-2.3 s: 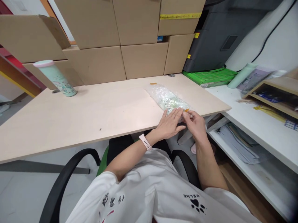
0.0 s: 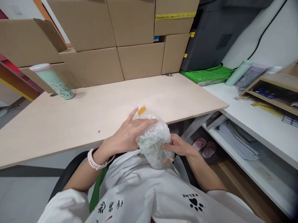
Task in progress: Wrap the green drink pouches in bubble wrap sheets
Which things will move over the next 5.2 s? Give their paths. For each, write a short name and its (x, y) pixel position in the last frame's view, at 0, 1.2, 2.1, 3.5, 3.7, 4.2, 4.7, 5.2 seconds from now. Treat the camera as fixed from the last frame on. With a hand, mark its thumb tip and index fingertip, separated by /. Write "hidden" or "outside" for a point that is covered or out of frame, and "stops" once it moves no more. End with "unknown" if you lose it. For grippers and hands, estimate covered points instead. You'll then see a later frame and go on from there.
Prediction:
green and white drink pouch: (152, 145) hidden (145, 110) (156, 110) (155, 107) (141, 116) (150, 113) (151, 114)
clear bubble wrap sheet: (154, 140) (148, 121) (145, 113) (153, 103) (149, 102) (149, 105) (161, 104) (156, 106)
left hand: (147, 137)/(162, 120) (144, 110)/(147, 97) (140, 108)/(133, 101) unknown
right hand: (161, 146)/(159, 146) (142, 102)/(138, 101) (151, 106)/(153, 98) (161, 103)/(159, 103) (161, 96)/(157, 103) (154, 112)/(154, 112) (176, 105)/(175, 108) (160, 111)/(160, 108)

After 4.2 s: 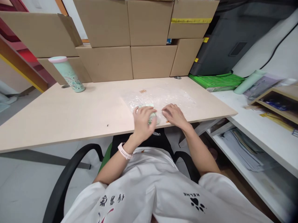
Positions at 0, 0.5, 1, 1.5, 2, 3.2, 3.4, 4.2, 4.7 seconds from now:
green and white drink pouch: (150, 114) (158, 113) (159, 113) (156, 111) (155, 100) (140, 112) (149, 115) (157, 111) (159, 112)
clear bubble wrap sheet: (158, 104) (170, 104) (165, 106) (164, 106) (166, 105) (168, 105) (171, 105) (174, 103) (176, 104)
left hand: (155, 118)/(156, 113) (165, 123)/(164, 122) (136, 134)/(136, 128) (133, 132)/(135, 126) (136, 133)/(137, 124) (136, 119)/(139, 117) (153, 119)/(150, 106) (175, 119)/(175, 115) (154, 114)/(151, 104)
right hand: (162, 111)/(161, 112) (184, 107)/(183, 110) (169, 112)/(168, 109) (156, 119)/(156, 110) (159, 106)/(156, 103) (143, 123)/(140, 122) (154, 116)/(155, 121) (177, 118)/(172, 111) (164, 125)/(163, 114)

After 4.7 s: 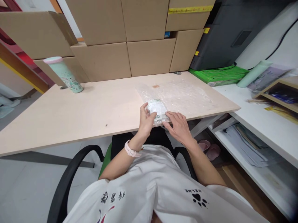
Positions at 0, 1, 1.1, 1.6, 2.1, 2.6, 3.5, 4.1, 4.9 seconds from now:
green and white drink pouch: (158, 110) (172, 108) (171, 108) (162, 111) (183, 107) (184, 111) (168, 119) (165, 130) hidden
clear bubble wrap sheet: (175, 101) (174, 101) (174, 101) (173, 101) (178, 102) (180, 104) (168, 111) (166, 130) (151, 114)
left hand: (153, 112)/(149, 102) (186, 126)/(188, 115) (184, 126)/(186, 117) (166, 124)/(172, 123) (186, 126)/(189, 111) (178, 123)/(189, 118) (159, 134)/(175, 130) (159, 124)/(169, 102) (153, 113)/(151, 100)
right hand: (163, 124)/(162, 112) (177, 120)/(183, 130) (179, 122)/(180, 129) (172, 125)/(165, 117) (185, 115)/(187, 113) (188, 119)/(188, 125) (177, 124)/(170, 126) (174, 138)/(173, 141) (153, 114)/(151, 104)

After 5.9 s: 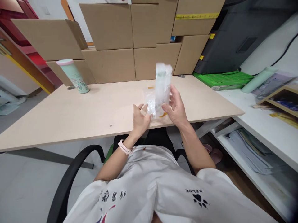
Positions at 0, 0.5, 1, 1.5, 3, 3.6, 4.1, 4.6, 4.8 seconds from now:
green and white drink pouch: (163, 85) (156, 106) (156, 110) (161, 108) (152, 106) (144, 112) (143, 115) stops
clear bubble wrap sheet: (161, 94) (156, 100) (166, 93) (163, 103) (181, 104) (178, 105) stops
left hand: (154, 114)/(152, 103) (148, 109)/(150, 104) (142, 109)/(138, 103) (152, 115)/(154, 111) (155, 119)/(145, 104) (143, 127)/(142, 120) (140, 132)/(143, 126) stops
right hand: (160, 105)/(162, 98) (158, 97)/(152, 95) (189, 91)/(185, 90) (170, 101)/(160, 103) (154, 117)/(151, 107) (152, 118)/(148, 114) (149, 112)/(147, 111) (152, 116)/(147, 116) (146, 131)/(143, 119)

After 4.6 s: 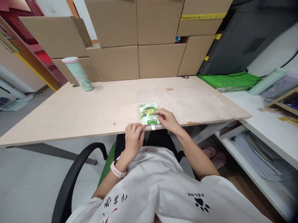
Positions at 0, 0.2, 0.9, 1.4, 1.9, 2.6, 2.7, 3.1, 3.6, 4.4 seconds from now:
green and white drink pouch: (149, 114) (149, 114) (150, 112) (161, 114) (164, 115) (165, 113) (165, 113) (168, 115) (170, 118) (158, 125)
clear bubble wrap sheet: (182, 105) (182, 105) (183, 105) (181, 106) (178, 106) (166, 105) (166, 105) (168, 105) (162, 111) (158, 119)
left hand: (144, 131)/(146, 126) (144, 130)/(147, 128) (131, 125)/(128, 116) (174, 126)/(176, 118) (168, 122)/(165, 111) (180, 129)/(186, 115) (176, 131)/(183, 114) (156, 127)/(162, 105) (177, 135)/(184, 118) (160, 136)/(166, 131)
right hand: (156, 116)/(151, 115) (150, 130)/(147, 118) (149, 123)/(146, 123) (172, 120)/(172, 127) (167, 127)/(166, 116) (181, 118)/(172, 115) (176, 125)/(175, 114) (177, 123)/(172, 116) (182, 118)/(181, 126) (173, 131)/(170, 134)

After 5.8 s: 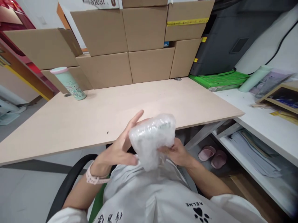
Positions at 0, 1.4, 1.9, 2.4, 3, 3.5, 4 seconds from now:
green and white drink pouch: (153, 136) hidden (143, 112) (142, 109) (143, 114) (150, 113) (129, 121)
clear bubble wrap sheet: (153, 139) (144, 116) (145, 114) (144, 108) (156, 107) (154, 105) (146, 109)
left hand: (147, 151)/(142, 112) (142, 108)/(139, 98) (140, 113)/(136, 103) (136, 114)/(129, 102) (131, 115)/(126, 105) (149, 119)/(144, 106) (122, 118)/(121, 110)
right hand: (157, 146)/(156, 147) (143, 99)/(139, 96) (145, 100)/(147, 97) (149, 99)/(150, 94) (168, 88)/(167, 86) (155, 106)/(155, 110) (134, 119)/(129, 114)

